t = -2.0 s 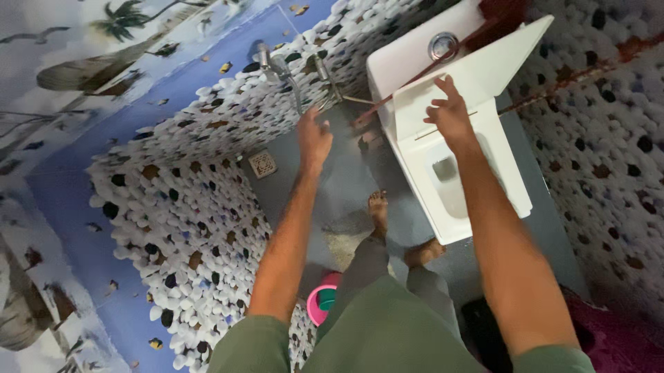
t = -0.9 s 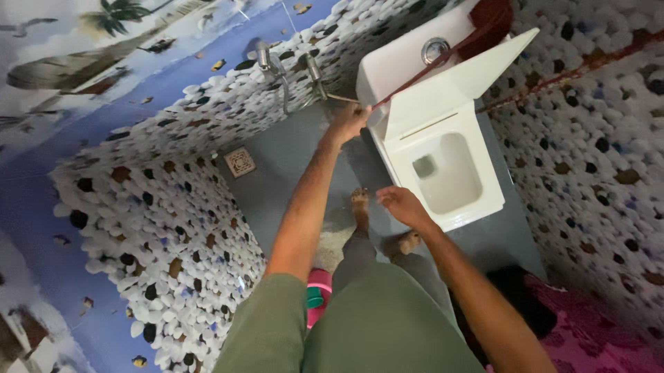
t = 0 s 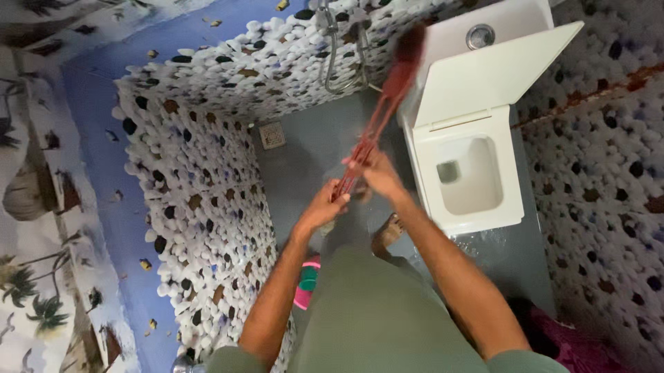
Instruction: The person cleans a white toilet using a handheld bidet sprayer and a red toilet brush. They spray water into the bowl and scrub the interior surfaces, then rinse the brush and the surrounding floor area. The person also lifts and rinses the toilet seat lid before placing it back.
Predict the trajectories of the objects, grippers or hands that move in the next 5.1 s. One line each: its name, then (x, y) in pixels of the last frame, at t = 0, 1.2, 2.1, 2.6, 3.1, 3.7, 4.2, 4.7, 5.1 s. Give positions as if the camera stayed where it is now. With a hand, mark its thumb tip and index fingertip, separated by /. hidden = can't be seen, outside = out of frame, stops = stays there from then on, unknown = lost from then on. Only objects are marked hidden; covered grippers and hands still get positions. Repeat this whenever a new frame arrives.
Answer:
red toilet brush: (384, 109) (417, 217) (435, 240) (449, 252) (465, 223) (434, 157) (459, 136) (435, 139) (458, 145)
chrome handheld bidet sprayer: (326, 15) (324, 18) (381, 126) (410, 157) (408, 151) (389, 127) (406, 118) (417, 115) (424, 115)
left hand: (346, 194)/(345, 188) (330, 40)/(333, 24) (369, 132)/(374, 131) (401, 160)/(404, 158) (397, 155)/(397, 156) (377, 136)/(383, 136) (393, 127)/(395, 128) (401, 124)/(403, 125) (406, 123)/(405, 127)
right hand: (351, 162)/(352, 154) (407, 239)/(397, 243) (421, 253)/(415, 258) (425, 262)/(423, 270) (427, 250)/(423, 253) (395, 178)/(405, 184) (422, 154)/(427, 160) (391, 158)/(406, 162) (415, 163)/(422, 169)

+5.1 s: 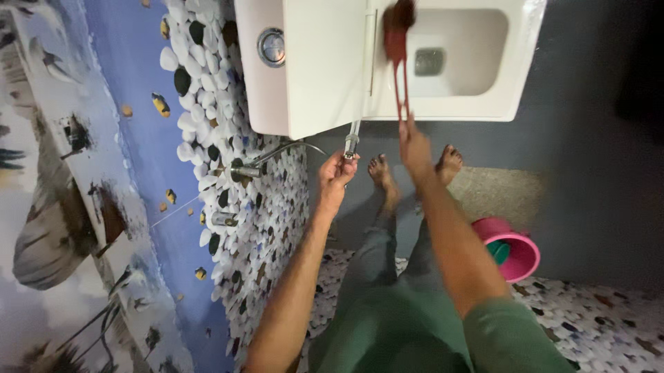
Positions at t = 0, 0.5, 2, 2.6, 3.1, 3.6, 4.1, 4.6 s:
red toilet brush: (399, 70) (415, 142) (578, 195) (567, 192) (586, 161) (535, 131) (490, 150) (530, 174)
chrome handheld bidet sprayer: (350, 152) (381, 166) (498, 177) (498, 152) (509, 131) (382, 126) (362, 170) (392, 156)
left hand: (353, 165)/(357, 159) (382, 175)/(382, 168) (494, 189)/(495, 174) (498, 166)/(495, 149) (508, 148)/(508, 129) (398, 137)/(383, 120) (374, 183)/(363, 168) (401, 171)/(388, 148)
right hand: (403, 129)/(413, 117) (426, 192)/(435, 174) (573, 235)/(582, 225) (567, 232)/(575, 222) (586, 213)/(593, 200) (550, 188)/(552, 174) (517, 202)/(521, 182) (545, 224)/(550, 207)

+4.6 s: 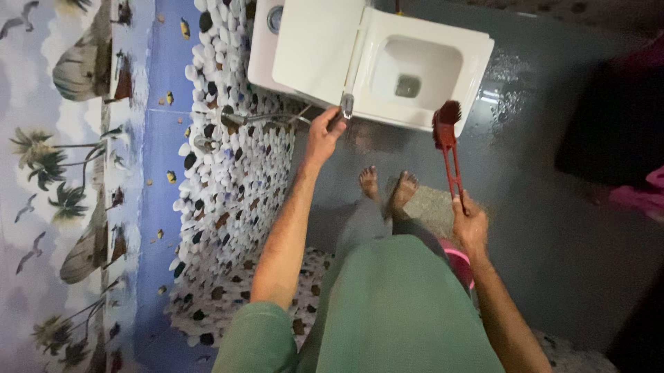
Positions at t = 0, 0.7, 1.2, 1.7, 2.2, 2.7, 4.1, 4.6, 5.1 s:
red toilet brush: (450, 161) (439, 156) (443, 156) (429, 159) (422, 172) (432, 186) (457, 205) (478, 228) (484, 215)
chrome handheld bidet sprayer: (343, 112) (321, 101) (309, 107) (303, 154) (325, 159) (328, 162) (381, 181) (423, 195) (431, 164)
left hand: (347, 123)/(343, 108) (327, 115)/(323, 97) (316, 120)/(308, 99) (309, 163)/(306, 153) (328, 170)/(329, 164) (331, 172)/(331, 167) (380, 187)/(380, 186) (418, 204)/(422, 195) (428, 173)/(433, 157)
right hand: (455, 201)/(464, 193) (448, 197)/(458, 186) (454, 199)/(463, 189) (440, 200)/(449, 189) (429, 216)/(438, 207) (430, 231)/(442, 221) (448, 251)/(461, 243) (462, 269)/(474, 263) (470, 258)/(481, 252)

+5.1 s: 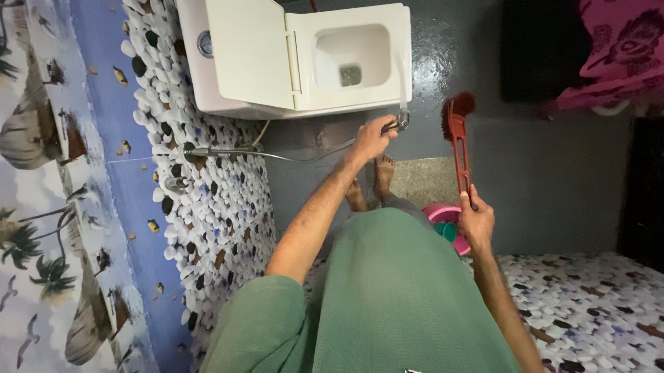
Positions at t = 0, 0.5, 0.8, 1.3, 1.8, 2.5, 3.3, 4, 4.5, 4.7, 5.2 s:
red toilet brush: (461, 151) (460, 135) (438, 116) (365, 76) (229, 62) (338, 55) (415, 98) (453, 115) (465, 108) (451, 100) (432, 92)
chrome handheld bidet sprayer: (396, 123) (375, 106) (337, 109) (306, 133) (273, 156) (276, 137) (301, 131) (379, 113) (320, 133) (309, 129) (301, 103)
white toilet seat lid: (251, 54) (251, 54) (251, 54) (251, 54) (251, 63) (298, 52) (353, 56) stops
left hand: (397, 132)/(396, 116) (376, 119)/(373, 103) (343, 120)/(335, 108) (308, 141)/(313, 138) (271, 164)/(284, 159) (276, 145)/(286, 139) (298, 140)/(311, 137) (375, 124)/(374, 116) (320, 143)/(318, 137) (311, 140)/(306, 129) (306, 108)/(300, 106)
right hand: (464, 195)/(471, 186) (468, 178)/(473, 171) (456, 156)/(461, 147) (396, 120)/(396, 107) (262, 88)/(266, 74) (377, 105)/(384, 80) (430, 127)/(438, 118) (466, 153)/(470, 143) (479, 148)/(484, 139) (470, 141)/(475, 131) (455, 134)/(459, 121)

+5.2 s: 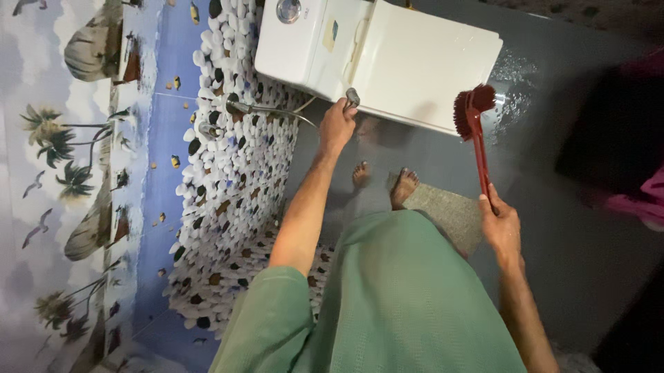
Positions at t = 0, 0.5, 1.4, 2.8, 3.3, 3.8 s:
red toilet brush: (479, 147) (464, 103) outside outside outside outside
chrome handheld bidet sprayer: (350, 102) (362, 41) outside outside outside outside
left hand: (352, 109)/(348, 104) (367, 52)/(360, 45) outside outside outside outside
right hand: (481, 198)/(492, 186) (472, 160)/(483, 145) outside outside outside outside

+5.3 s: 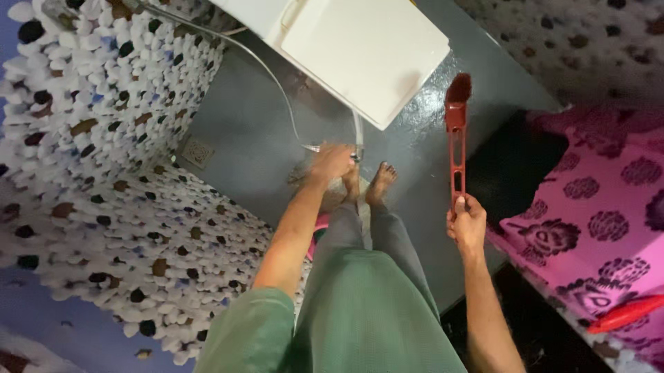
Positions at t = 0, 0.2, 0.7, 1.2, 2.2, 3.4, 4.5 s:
red toilet brush: (458, 147) (458, 164) (458, 167) (437, 159) (432, 135) (474, 20) (360, 9)
chrome handheld bidet sprayer: (347, 154) (377, 155) (338, 169) (311, 146) (310, 94) (327, 49) (219, 48)
left hand: (353, 166)/(354, 155) (374, 162)/(388, 156) (341, 179)/(344, 169) (314, 160)/(321, 144) (310, 114)/(317, 98) (333, 67)/(325, 57) (222, 53)/(228, 49)
right hand: (460, 197)/(451, 197) (457, 213)/(450, 212) (459, 217)/(450, 217) (443, 211)/(437, 210) (443, 183)/(437, 183) (503, 68)/(493, 74) (384, 61)/(388, 72)

